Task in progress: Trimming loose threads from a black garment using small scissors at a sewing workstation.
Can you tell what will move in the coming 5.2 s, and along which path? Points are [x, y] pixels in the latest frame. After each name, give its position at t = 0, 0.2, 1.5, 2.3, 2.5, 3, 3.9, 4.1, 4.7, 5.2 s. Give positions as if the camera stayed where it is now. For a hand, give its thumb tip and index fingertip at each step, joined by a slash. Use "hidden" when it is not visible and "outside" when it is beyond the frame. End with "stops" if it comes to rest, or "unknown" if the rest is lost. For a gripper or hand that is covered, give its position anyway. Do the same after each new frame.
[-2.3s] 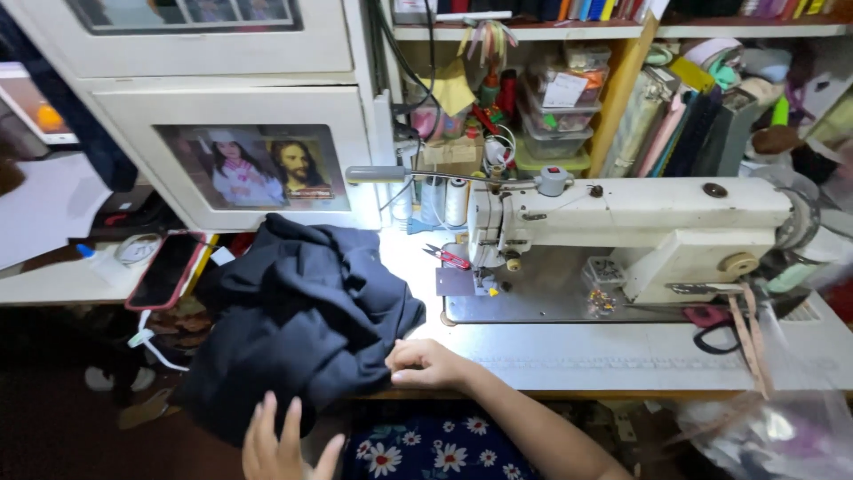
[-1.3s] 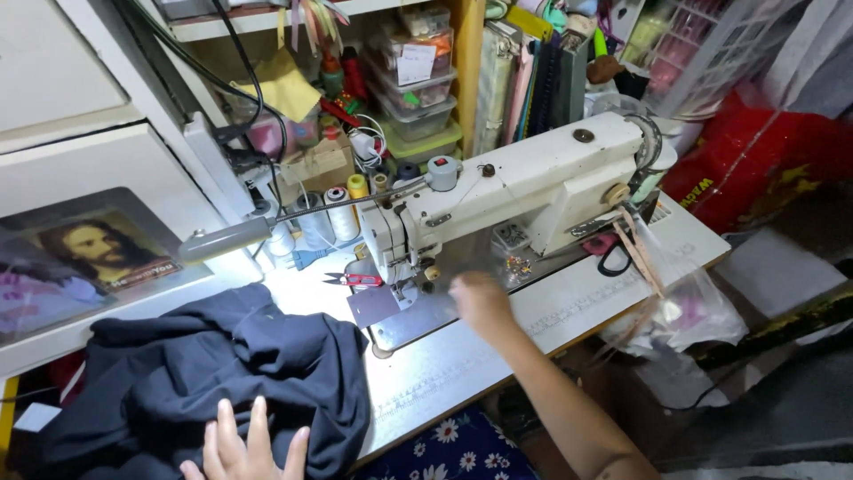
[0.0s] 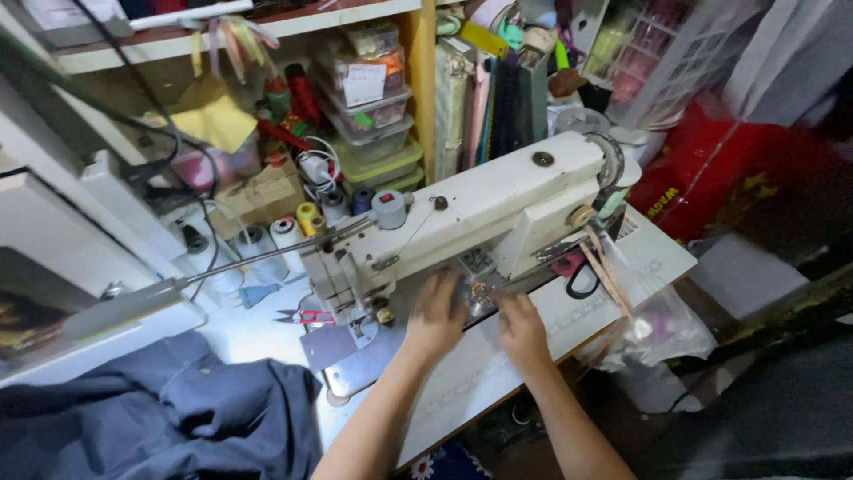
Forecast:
holder of colorful pins: [480, 293] [480, 293] [480, 291] [470, 306] [469, 296] [435, 289] [470, 305] [471, 300] [488, 275] [485, 279]
left hand: [460, 307]/[459, 273] [466, 288]/[478, 254] [457, 280]/[445, 272] [482, 324]/[463, 270] [486, 327]/[469, 273] [451, 298]/[430, 279] [476, 322]/[465, 291] [476, 315]/[467, 285] [489, 296]/[478, 273] [483, 298]/[473, 270]
right hand: [504, 309]/[493, 303] [499, 308]/[489, 305] [495, 304]/[486, 300] [487, 303]/[480, 307] [483, 302]/[475, 305] [472, 302]/[469, 290] [494, 300]/[495, 288] [493, 304]/[494, 293] [496, 305]/[496, 296] [493, 302]/[496, 282]

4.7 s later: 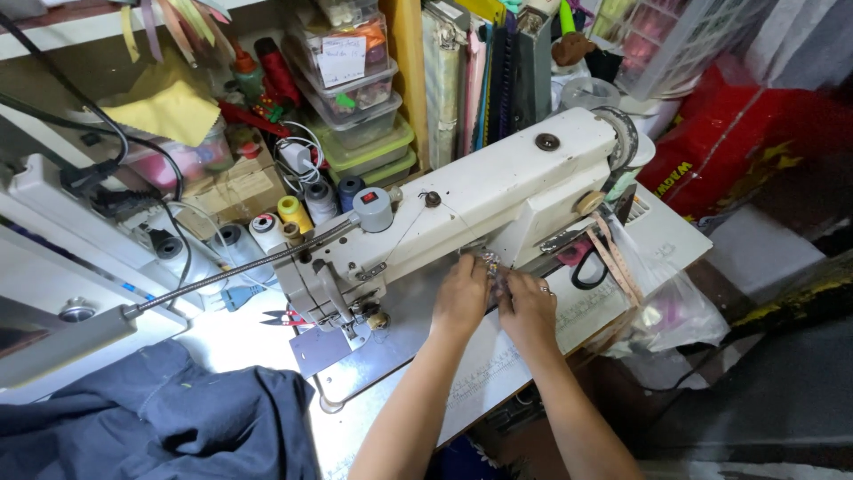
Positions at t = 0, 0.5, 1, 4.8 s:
left hand: [491, 284]/[480, 260] [486, 287]/[475, 258] outside unknown
right hand: [499, 294]/[500, 283] [496, 290]/[499, 270] [466, 321]/[456, 317] [360, 335]/[354, 345]

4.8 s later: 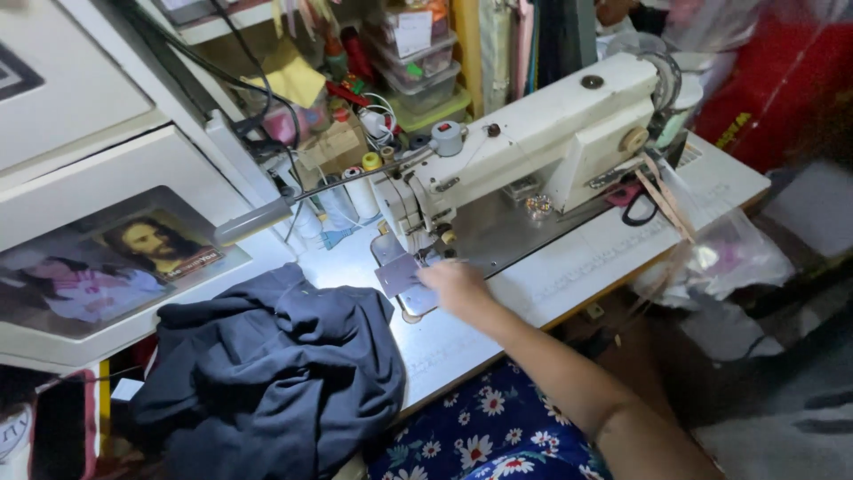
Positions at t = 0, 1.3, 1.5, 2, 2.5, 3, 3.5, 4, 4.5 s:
gray gooseneck lamp: [253, 221] [244, 227] [245, 230] [252, 243] [261, 255] [277, 263] stops
right hand: [428, 273]/[423, 282] [429, 155]/[431, 149] [428, 152]/[432, 147] [427, 152]/[435, 149] [428, 155]/[436, 152] [412, 242]/[403, 183] [420, 280]/[417, 253] [376, 318]/[372, 314] [313, 267]/[294, 242]

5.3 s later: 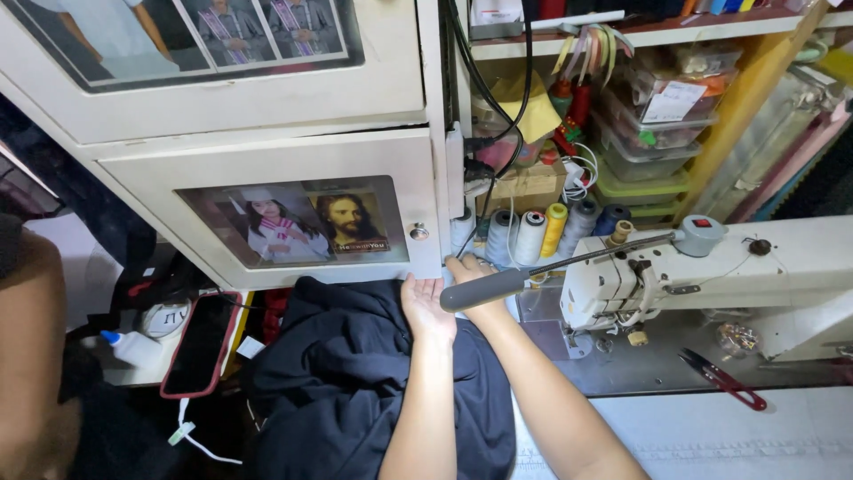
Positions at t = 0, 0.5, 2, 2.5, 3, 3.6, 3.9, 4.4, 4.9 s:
blue-gray power plug: [486, 269] [486, 269] [486, 269] [486, 269] [486, 269] [486, 269] [482, 253] [490, 232] [496, 222]
black power cord: [465, 244] [465, 244] [465, 244] [465, 244] [457, 261] [463, 248] [466, 241] stops
left hand: [405, 267]/[417, 273] [422, 260]/[390, 245] [426, 248]/[410, 224] [422, 235]/[415, 220] [422, 256]/[410, 246] [455, 267]/[450, 252] [450, 247]/[451, 243] [445, 246]/[446, 243] [443, 247]/[443, 242]
right hand: [457, 273]/[446, 259] [443, 280]/[442, 263] [450, 286]/[442, 280] [437, 289]/[436, 278] [490, 275]/[491, 267] [486, 279]/[487, 272] [486, 264]/[492, 250] [501, 224]/[504, 210] [503, 226]/[508, 206]

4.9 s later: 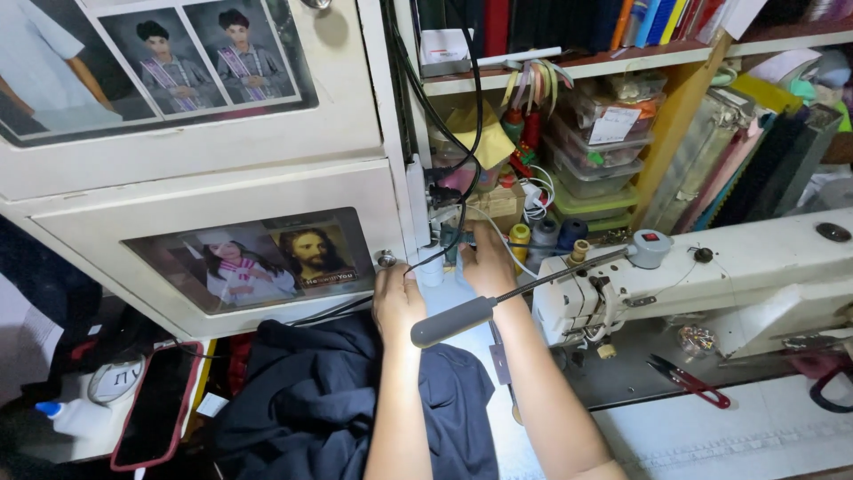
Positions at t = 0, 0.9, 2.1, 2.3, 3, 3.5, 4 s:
blue-gray power plug: [456, 243] hidden [457, 274] [457, 240] [445, 245] [448, 239] [450, 226]
right hand: [465, 245]/[468, 226] [455, 195]/[449, 186] [467, 270]/[465, 257] [470, 242]/[466, 225] [457, 246]/[445, 235] [463, 243]/[465, 207] [465, 228]/[467, 202]

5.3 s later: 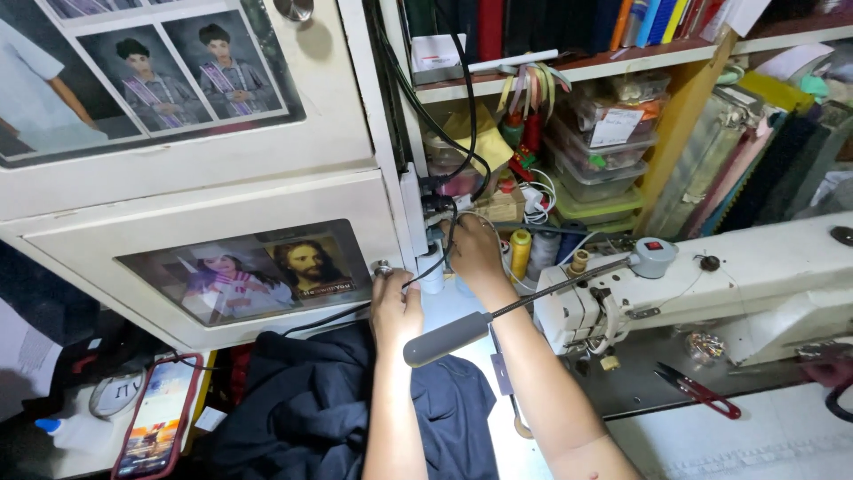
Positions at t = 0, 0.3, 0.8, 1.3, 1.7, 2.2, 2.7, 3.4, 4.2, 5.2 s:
gray gooseneck lamp: [446, 339] [446, 339] [446, 339] [418, 339] [405, 298] [423, 308] [432, 303] [453, 311] stops
black power cord: [420, 277] [429, 280] [404, 318] [608, 477] stops
left hand: [414, 285]/[410, 277] [412, 284]/[409, 277] [363, 302]/[360, 294] [472, 344]/[440, 310] [426, 294]/[428, 299] [459, 311]/[420, 302] [479, 305]/[431, 324] [478, 374]/[449, 336] outside/[463, 453] outside/[468, 464]
right hand: [459, 234]/[445, 228] [460, 241]/[464, 220] [541, 440]/[515, 416] [662, 476]/[639, 442] outside [611, 421]/[603, 384] [580, 346]/[600, 350] [585, 310]/[594, 296] [585, 354]/[598, 321] outside

